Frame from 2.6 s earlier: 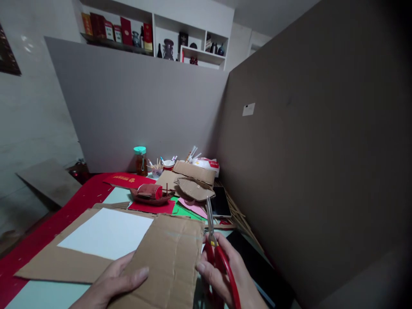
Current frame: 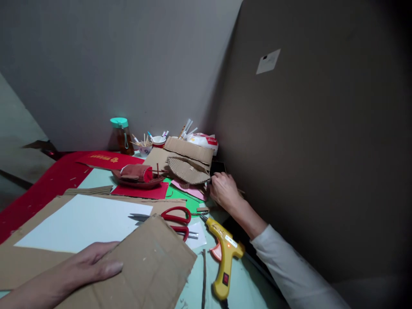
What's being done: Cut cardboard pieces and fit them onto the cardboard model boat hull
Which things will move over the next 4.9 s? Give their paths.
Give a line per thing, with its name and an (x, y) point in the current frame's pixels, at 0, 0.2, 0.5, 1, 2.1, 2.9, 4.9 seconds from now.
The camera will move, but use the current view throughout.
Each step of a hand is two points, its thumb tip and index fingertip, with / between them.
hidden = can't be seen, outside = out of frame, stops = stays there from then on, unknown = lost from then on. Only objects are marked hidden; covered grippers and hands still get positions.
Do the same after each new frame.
red-handled scissors: (167, 223) (167, 223) (167, 223) (167, 223) (167, 223) (167, 223) (216, 180)
wide rectangular cardboard sheet: hidden hidden (155, 254) (129, 267) (129, 267) (129, 267) (207, 146)
unpainted cardboard boat hull: (189, 171) (186, 175) (181, 174) (178, 192) outside outside (60, 262)
right hand: (208, 187)/(210, 180) (202, 194)/(204, 187) (191, 196)/(191, 185) (202, 220)/(187, 205) (121, 234)/(120, 234) (120, 240)/(116, 234) (218, 149)/(217, 150)

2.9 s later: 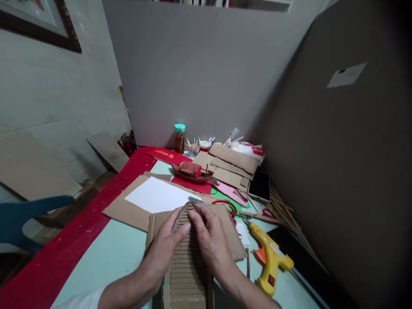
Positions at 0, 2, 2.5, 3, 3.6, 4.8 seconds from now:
red-handled scissors: (220, 206) (261, 189) hidden hidden (252, 182) hidden
wide rectangular cardboard sheet: (193, 233) (258, 155) (250, 152) (254, 155) (270, 154) (240, 182)
unpainted cardboard boat hull: (188, 266) (154, 215) hidden hidden (162, 229) (182, 240)
left hand: (191, 218)/(186, 204) (160, 188)/(164, 184) unknown
right hand: (192, 211)/(185, 208) (269, 159)/(267, 160) (261, 148)/(266, 147) (261, 154)/(267, 152) (286, 157)/(290, 150) (204, 206)/(206, 201)

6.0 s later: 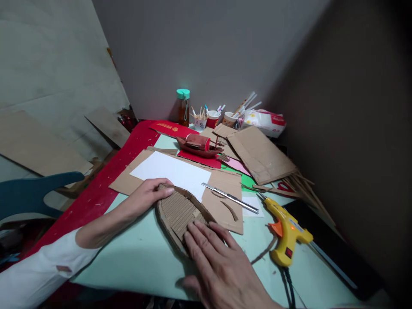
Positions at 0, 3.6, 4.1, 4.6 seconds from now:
unpainted cardboard boat hull: (187, 221) (189, 213) (190, 212) (188, 209)
left hand: (177, 191)/(176, 193) (191, 171)/(185, 184) stops

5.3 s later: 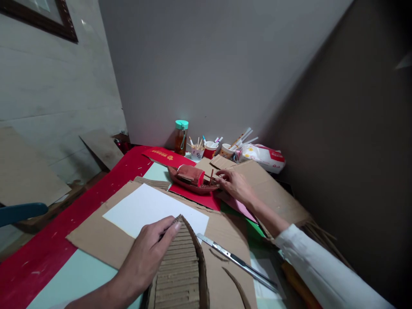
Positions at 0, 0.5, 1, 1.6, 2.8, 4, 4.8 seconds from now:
unpainted cardboard boat hull: (178, 270) (180, 271) outside stops
red-brown model boat with canopy: (192, 180) (190, 181) (201, 185) (182, 210) (182, 222) (182, 227) (179, 219)
left hand: (182, 219)/(175, 240) (182, 221)/(178, 238) (173, 208)/(177, 214) (157, 204)/(170, 202) (162, 208)/(174, 200) (161, 218)/(177, 209) (165, 230)/(166, 205)
right hand: (215, 180)/(215, 176) (206, 182)/(206, 177) (224, 179)/(219, 176) (221, 238)/(211, 223) (218, 255)/(206, 245) (222, 249)/(204, 245) (242, 233)/(229, 214)

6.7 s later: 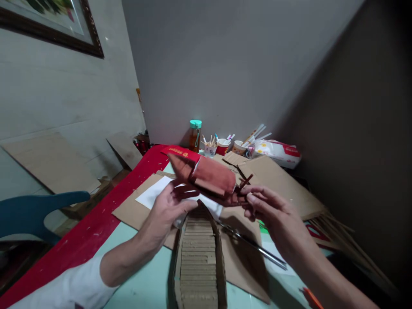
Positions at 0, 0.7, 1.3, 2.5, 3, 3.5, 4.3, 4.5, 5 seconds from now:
unpainted cardboard boat hull: (199, 262) (199, 262) (199, 262) (200, 285) (198, 283) (198, 276) (195, 247) (195, 237) (195, 237)
left hand: (199, 199)/(194, 184) (191, 195)/(191, 194) (189, 190)/(189, 184) (203, 208)/(204, 201) (201, 206)/(198, 200) (199, 203)/(192, 197) (197, 197)/(190, 194) (195, 195)/(189, 193) (187, 191)/(182, 189)
right hand: (244, 195)/(242, 194) (227, 175)/(225, 174) (224, 178)/(225, 176) (205, 205)/(194, 197) (200, 205)/(190, 200) (201, 202)/(194, 193) (259, 207)/(260, 201) (261, 195)/(263, 186) (251, 185)/(253, 176)

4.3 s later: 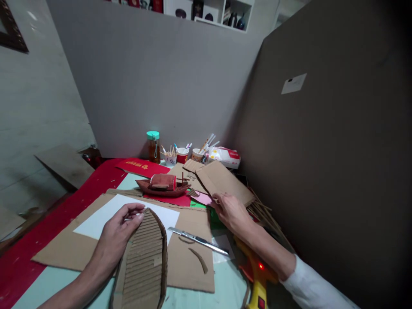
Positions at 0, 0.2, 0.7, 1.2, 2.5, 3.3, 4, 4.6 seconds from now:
wide rectangular cardboard sheet: (224, 182) (224, 181) (227, 183) (229, 183) (231, 186) (231, 197) stops
unpainted cardboard boat hull: (143, 264) (143, 254) stops
long creased cardboard strip: (192, 167) (192, 167) (192, 167) (192, 167) (192, 167) (196, 142) (204, 92) (162, 265)
left hand: (148, 212)/(144, 210) (145, 210)/(142, 208) (136, 207)/(134, 206) (136, 208)/(136, 207) (134, 210)/(134, 209) (134, 205)/(135, 204) (132, 206)/(134, 204) (144, 231)/(154, 225)
right hand: (211, 206)/(212, 201) (213, 196)/(214, 188) (206, 188)/(208, 179) (209, 191)/(212, 184) (223, 199)/(218, 188) unknown

